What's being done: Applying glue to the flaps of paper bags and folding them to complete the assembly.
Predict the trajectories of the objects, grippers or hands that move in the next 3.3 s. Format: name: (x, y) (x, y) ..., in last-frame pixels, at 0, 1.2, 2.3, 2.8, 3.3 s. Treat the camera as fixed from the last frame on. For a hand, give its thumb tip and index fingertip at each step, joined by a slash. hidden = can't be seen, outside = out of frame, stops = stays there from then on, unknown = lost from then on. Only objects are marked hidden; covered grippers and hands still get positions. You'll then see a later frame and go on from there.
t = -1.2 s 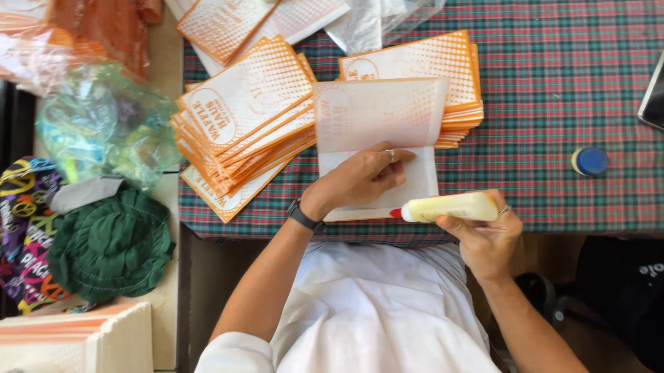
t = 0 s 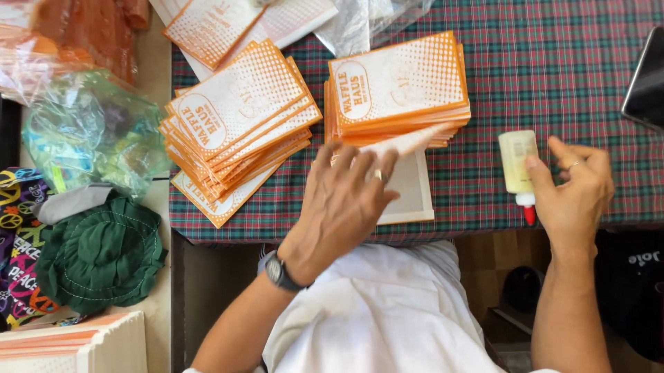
white and orange paper bag: (389, 178) (373, 188) (371, 190) (374, 189) (376, 188)
left hand: (396, 189)/(394, 150) (353, 226)/(356, 217) (394, 186)/(389, 153) (371, 223)/(331, 156) (398, 245)/(362, 168)
right hand: (530, 159)/(556, 138) (424, 217)/(418, 218) (428, 221)/(415, 161) (433, 221)/(419, 159) (458, 194)/(436, 161)

